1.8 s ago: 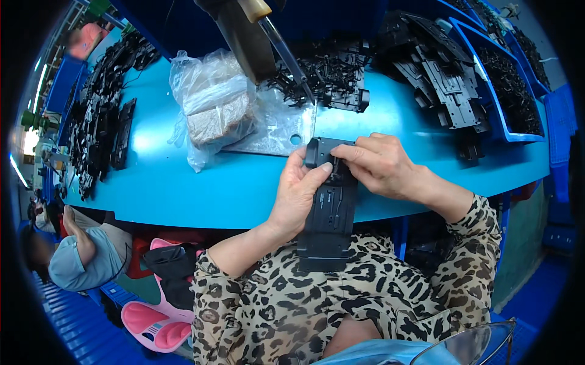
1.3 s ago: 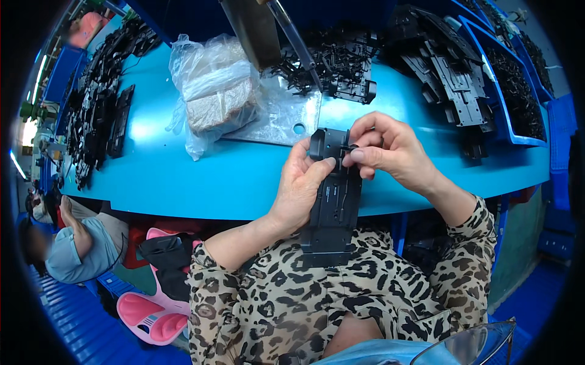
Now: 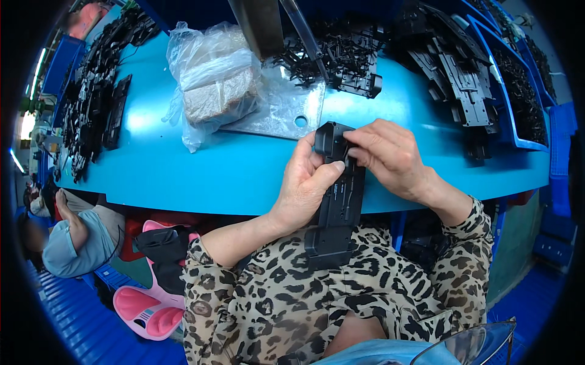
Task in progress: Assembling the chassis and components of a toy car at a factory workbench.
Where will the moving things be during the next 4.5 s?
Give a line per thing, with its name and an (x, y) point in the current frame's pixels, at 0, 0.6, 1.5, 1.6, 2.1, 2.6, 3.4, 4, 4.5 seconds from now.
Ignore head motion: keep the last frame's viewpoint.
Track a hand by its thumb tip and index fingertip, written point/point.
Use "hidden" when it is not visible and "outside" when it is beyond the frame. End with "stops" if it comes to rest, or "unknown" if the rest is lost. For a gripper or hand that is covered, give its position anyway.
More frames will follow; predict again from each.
small black plastic car part: (346, 151) (356, 132) (354, 147) (354, 148) (353, 150) (351, 152) (350, 150) stops
left hand: (340, 162)/(335, 134) (345, 164)/(337, 133) (346, 169)/(336, 136) (344, 169)/(335, 135) (344, 166)/(337, 140) (329, 153)/(327, 144) (329, 153)/(328, 142) (328, 151)/(329, 146) (327, 152)/(331, 148)
right hand: (358, 158)/(353, 143) (365, 143)/(367, 132) (355, 159)/(355, 138) (354, 160)/(355, 138) (355, 160)/(355, 144) (369, 162)/(366, 145) (364, 163)/(358, 142) stops

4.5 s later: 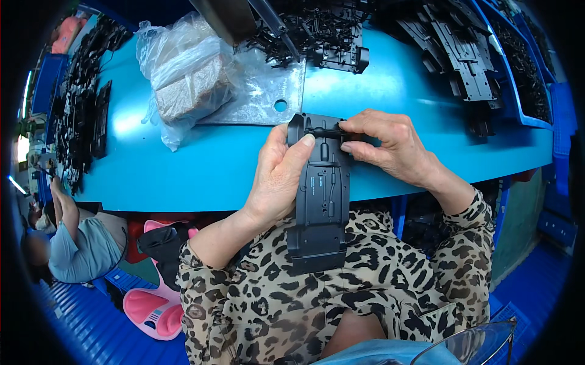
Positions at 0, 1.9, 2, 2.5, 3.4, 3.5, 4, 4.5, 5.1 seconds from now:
left hand: (310, 137)/(315, 131) (311, 141)/(312, 129) (313, 144)/(312, 128) (313, 143)/(312, 129) (319, 139)/(317, 122) (318, 141)/(317, 124) (311, 140)/(309, 124) (313, 135)/(309, 122) (322, 132)/(313, 120)
right hand: (352, 150)/(347, 127) (347, 153)/(347, 139) (348, 153)/(348, 140) (351, 153)/(351, 140) (354, 151)/(353, 132) (354, 151)/(353, 132) (348, 149)/(344, 133) (343, 153)/(334, 127) (366, 135)/(342, 114)

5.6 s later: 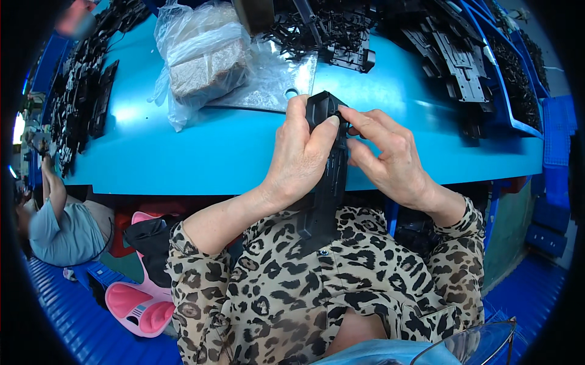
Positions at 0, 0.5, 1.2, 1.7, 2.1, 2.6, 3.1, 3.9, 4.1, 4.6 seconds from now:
black toy car chassis: (328, 175) (365, 175) (361, 158) (359, 158) (358, 157) (359, 162) (345, 156) (338, 140) stops
left hand: (333, 120)/(322, 109) (357, 132)/(350, 103) (329, 118)/(335, 117) (321, 113)/(334, 117) (322, 113)/(333, 117) (314, 113)/(325, 116) (297, 103)/(308, 107) (273, 76)/(289, 85) (271, 72)/(290, 81) (269, 71)/(289, 81)
right hand: (358, 143)/(348, 113) (357, 136)/(360, 117) (377, 117)/(372, 108) (373, 110)/(362, 105) (372, 107)/(364, 99) (366, 104)/(368, 103) (354, 94)/(368, 101) (349, 75)/(347, 72) (348, 70)/(349, 69) (346, 59)/(364, 69)

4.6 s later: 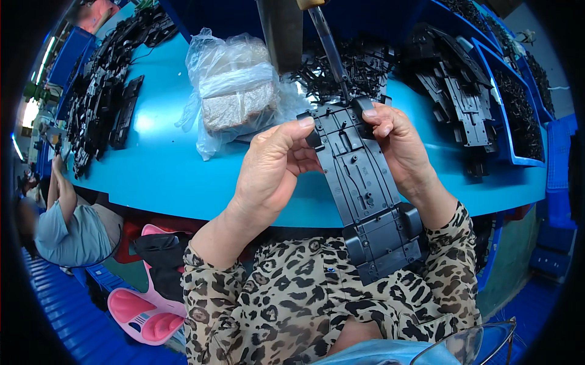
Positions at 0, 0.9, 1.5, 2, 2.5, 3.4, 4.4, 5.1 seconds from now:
black toy car chassis: (361, 184) (364, 185) (366, 184) (368, 181) (371, 181) (351, 179) (342, 164) (344, 164)
left hand: (304, 121)/(319, 130) (305, 121)/(322, 132) (308, 123)/(327, 134) (322, 129)/(336, 138) (325, 129)/(338, 137) (304, 109)/(313, 121) (293, 90)/(301, 97) (296, 89)/(307, 96)
right hand: (369, 112)/(384, 122) (370, 114)/(388, 124) (373, 115)/(383, 122) (373, 116)/(373, 113) (379, 115)/(371, 114) (371, 114)/(382, 112) (368, 93)/(368, 90) (370, 92)/(369, 90)

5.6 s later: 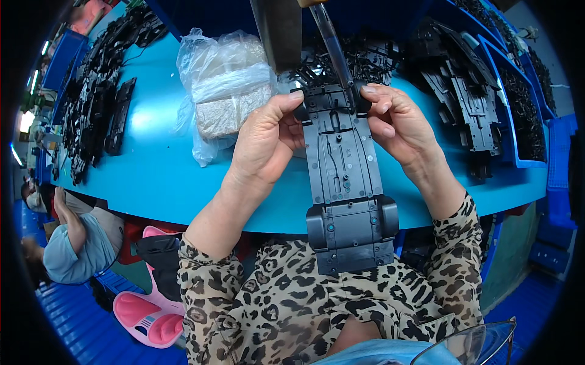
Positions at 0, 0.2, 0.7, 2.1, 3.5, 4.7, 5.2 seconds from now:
black toy car chassis: (344, 173) (345, 174) (345, 174) (343, 173) (373, 188) (385, 191) (387, 189)
left hand: (292, 93)/(305, 99) (292, 93)/(305, 99) (293, 95)/(306, 101) (295, 93)/(305, 98) (323, 124)/(334, 134) (332, 120)/(352, 129) (334, 117)/(353, 127)
right hand: (373, 96)/(375, 96) (374, 95)/(376, 95) (374, 92)/(377, 95) (375, 102)/(366, 90) (390, 118)/(390, 117) (406, 111)/(401, 112) (406, 111)/(402, 111)

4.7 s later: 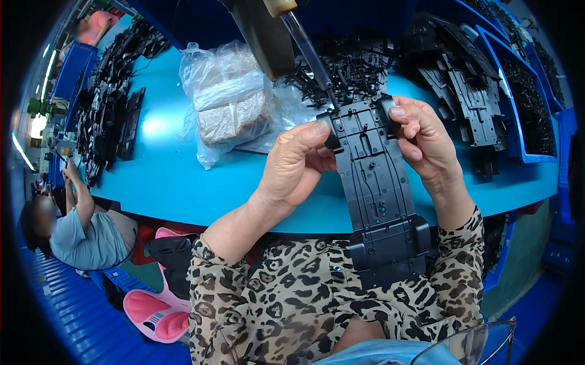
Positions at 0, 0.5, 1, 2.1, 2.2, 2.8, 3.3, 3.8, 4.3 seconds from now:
black toy car chassis: (376, 189) (377, 187) (376, 186) (379, 187) (379, 187) (381, 187) (382, 191) (374, 185) (372, 174)
left hand: (319, 121)/(341, 129) (320, 119)/(341, 127) (319, 118)/(342, 125) (324, 122)/(343, 129) (325, 123)/(343, 129) (331, 129)/(345, 135) (326, 125)/(346, 135) (319, 119)/(338, 130) (311, 104)/(335, 111)
right hand: (394, 108)/(390, 109) (393, 108)/(391, 108) (394, 106)/(391, 107) (397, 106)/(392, 106) (397, 107)/(392, 106) (398, 110)/(390, 109) (401, 108)/(393, 108) (390, 108)/(387, 107) (387, 93)/(384, 97)

